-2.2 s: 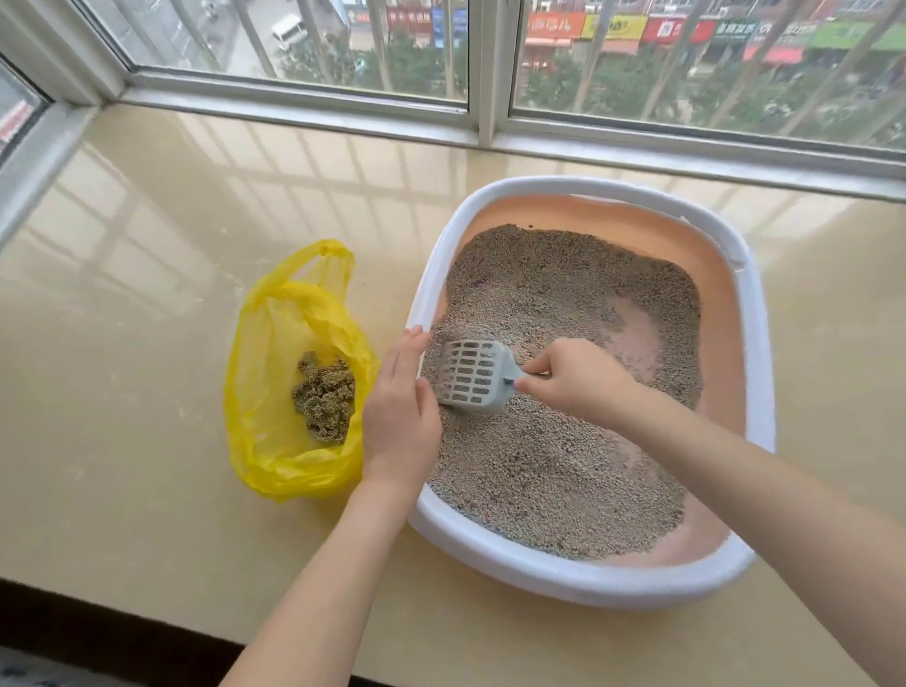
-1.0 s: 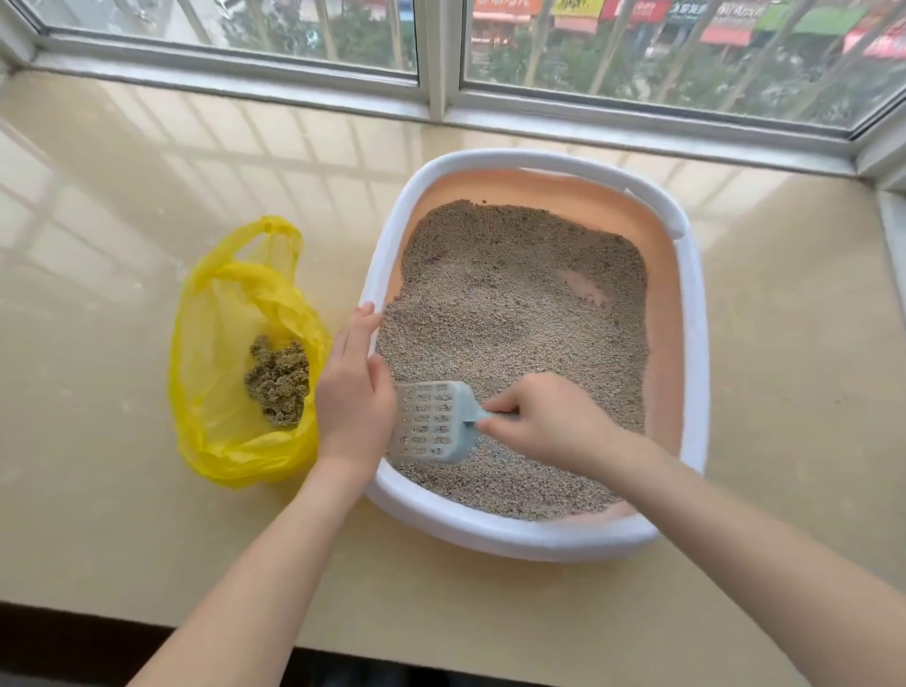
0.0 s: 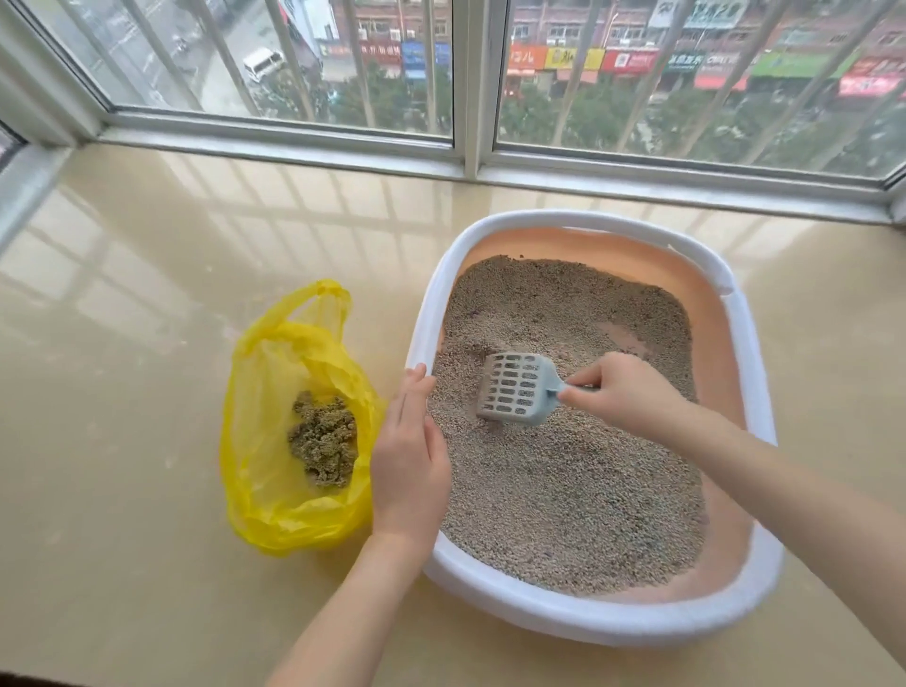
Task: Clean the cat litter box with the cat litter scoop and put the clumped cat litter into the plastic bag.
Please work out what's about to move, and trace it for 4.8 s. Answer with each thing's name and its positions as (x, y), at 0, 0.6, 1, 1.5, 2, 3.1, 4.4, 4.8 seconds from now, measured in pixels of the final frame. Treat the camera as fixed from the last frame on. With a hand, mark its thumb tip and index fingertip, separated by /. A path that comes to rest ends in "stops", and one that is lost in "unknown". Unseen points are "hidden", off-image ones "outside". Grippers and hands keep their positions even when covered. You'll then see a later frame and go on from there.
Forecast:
grey-blue slotted litter scoop: (521, 388) (524, 334) (515, 278) (500, 434) (546, 383) (617, 385) (626, 539) (534, 465)
left hand: (425, 424)/(436, 379) (441, 322)/(444, 277) stops
right hand: (554, 391)/(567, 413) (557, 342)/(563, 364) (523, 303)/(519, 323) (516, 469)/(511, 486) (546, 422)/(536, 436) (617, 419)/(601, 435) (658, 584)/(671, 596) (563, 495)/(558, 515)

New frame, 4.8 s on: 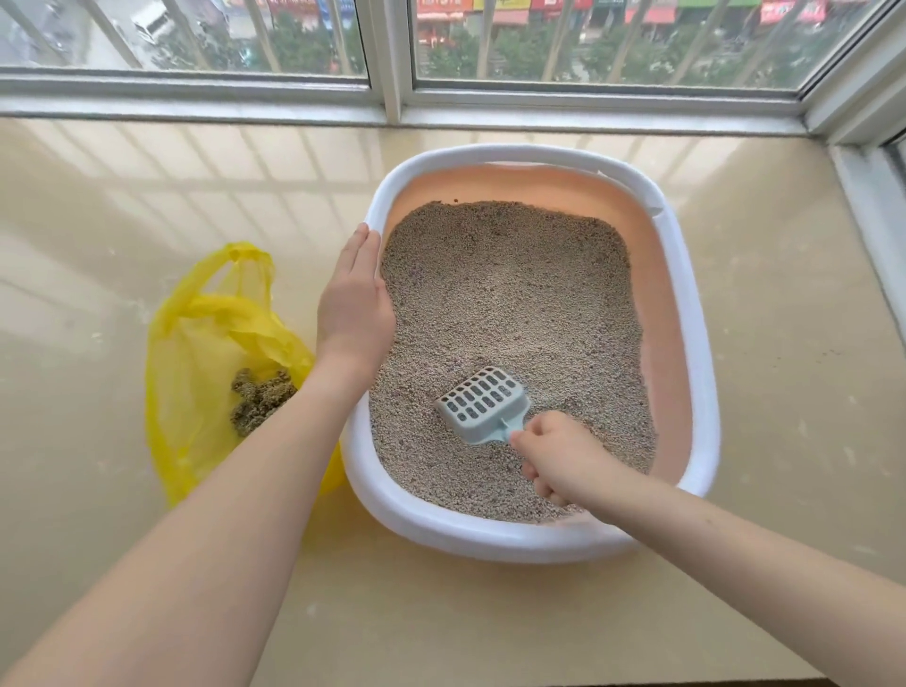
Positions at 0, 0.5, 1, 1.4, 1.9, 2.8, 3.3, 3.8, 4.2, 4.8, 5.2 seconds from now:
grey-blue slotted litter scoop: (486, 407) (543, 368) (492, 419) (472, 422) (487, 406) (459, 295) (395, 275) (550, 382) (489, 383) (507, 374) (505, 368)
left hand: (368, 280)/(369, 230) (377, 329)/(384, 278) (374, 378)/(385, 329) (373, 379)/(384, 330) (361, 385)/(381, 328) (364, 391)/(381, 329) (360, 382)/(383, 330) stops
right hand: (516, 431)/(513, 451) (602, 364)/(632, 398) (542, 428)/(546, 416) (519, 417)/(512, 401) (546, 424)/(541, 401) (522, 326)/(523, 298) (457, 312)/(454, 298) (606, 401)/(603, 388) (532, 390)/(526, 396) (562, 402)/(556, 385) (563, 395)/(556, 381)

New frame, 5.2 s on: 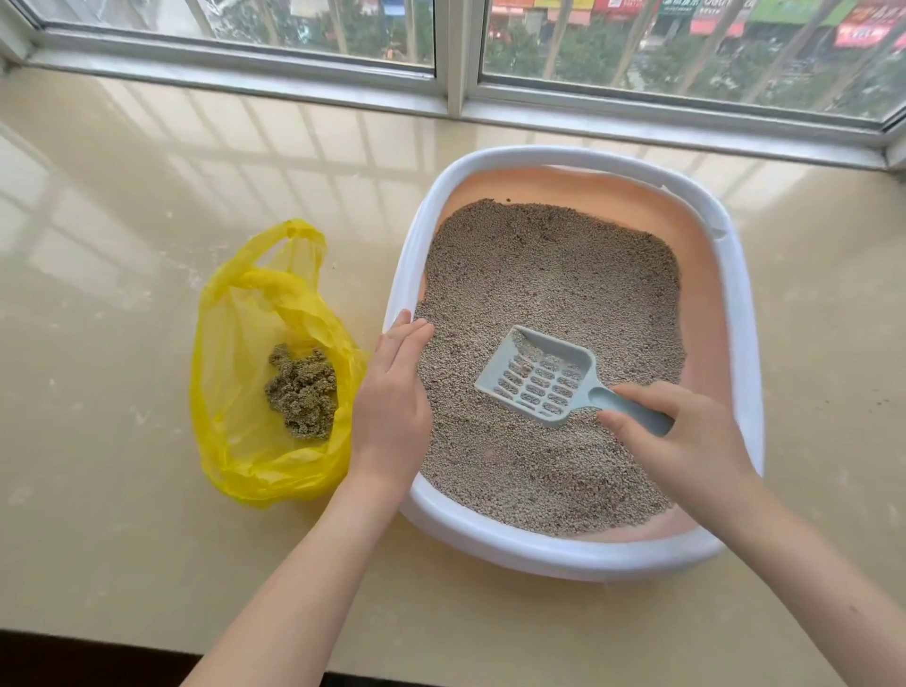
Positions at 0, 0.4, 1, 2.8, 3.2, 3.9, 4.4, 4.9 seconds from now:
grey-blue slotted litter scoop: (545, 377) (541, 376) (536, 379) (350, 303) (580, 353) (563, 424) (560, 432) (565, 438)
left hand: (401, 372)/(426, 325) (400, 374)/(427, 326) (401, 373)/(428, 325) (408, 374)/(422, 337) (404, 377)/(432, 329) (403, 371)/(431, 331) (399, 373)/(430, 331) (317, 394)/(339, 354)
right hand: (603, 412)/(597, 396) (594, 408)/(590, 390) (589, 413)/(583, 403) (390, 352)/(390, 324) (620, 408)/(601, 435) (586, 460)/(601, 492) (580, 428)/(611, 452) (370, 418)/(361, 390)

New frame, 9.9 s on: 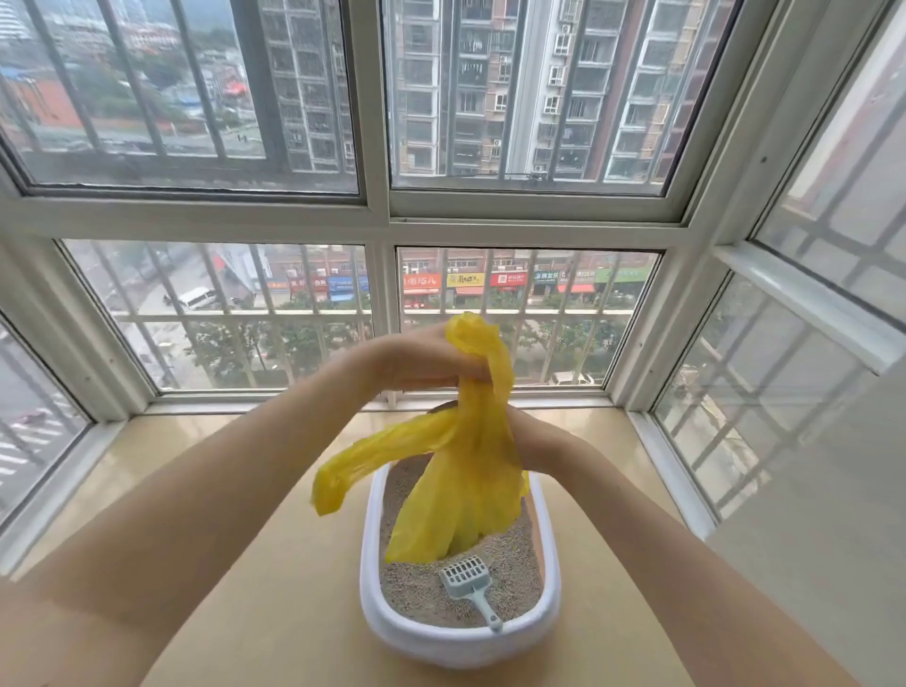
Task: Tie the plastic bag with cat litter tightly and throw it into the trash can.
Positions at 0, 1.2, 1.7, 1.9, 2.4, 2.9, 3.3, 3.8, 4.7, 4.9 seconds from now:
yellow plastic bag: (460, 475) (451, 468) (453, 473) (456, 479) (452, 475) (457, 472) (455, 470) (455, 468) (475, 460) (470, 458)
left hand: (497, 376)/(500, 379) (464, 447)/(445, 407) (436, 434)/(427, 435) (443, 444)/(421, 449) (449, 430)/(465, 410) (434, 376)/(447, 393) (453, 382)/(453, 388) (452, 382)/(458, 394) (394, 378)/(388, 375) (379, 395)/(369, 388)
right hand: (463, 404)/(441, 413) (466, 408)/(462, 405) (461, 422)/(470, 402) (457, 427)/(463, 400) (461, 410)/(437, 379) (481, 394)/(458, 355) (456, 402)/(446, 390) (509, 353)/(502, 380) (567, 368)/(575, 389) (577, 388)/(588, 405)

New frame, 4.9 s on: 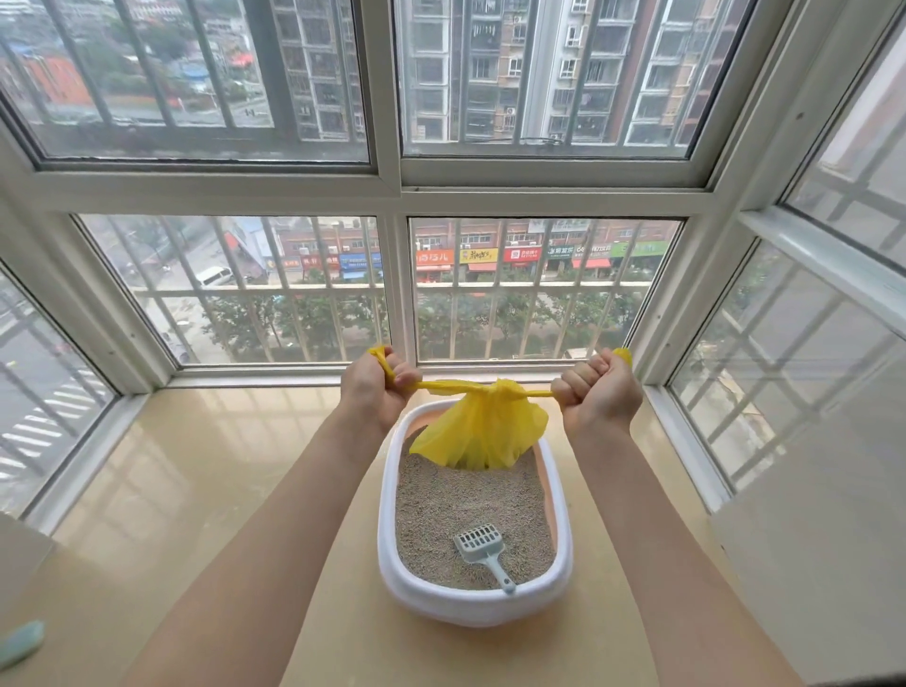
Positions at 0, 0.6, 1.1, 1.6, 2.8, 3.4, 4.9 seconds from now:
yellow plastic bag: (484, 426) (539, 447) (566, 428) (601, 480) outside outside hidden
left hand: (393, 365)/(384, 357) (481, 347)/(512, 334) (566, 404)/(553, 333) (609, 462)/(601, 468) outside outside unknown
right hand: (593, 357)/(605, 373) (561, 338)/(572, 348) (585, 344)/(575, 368) (604, 425)/(624, 376) outside outside unknown

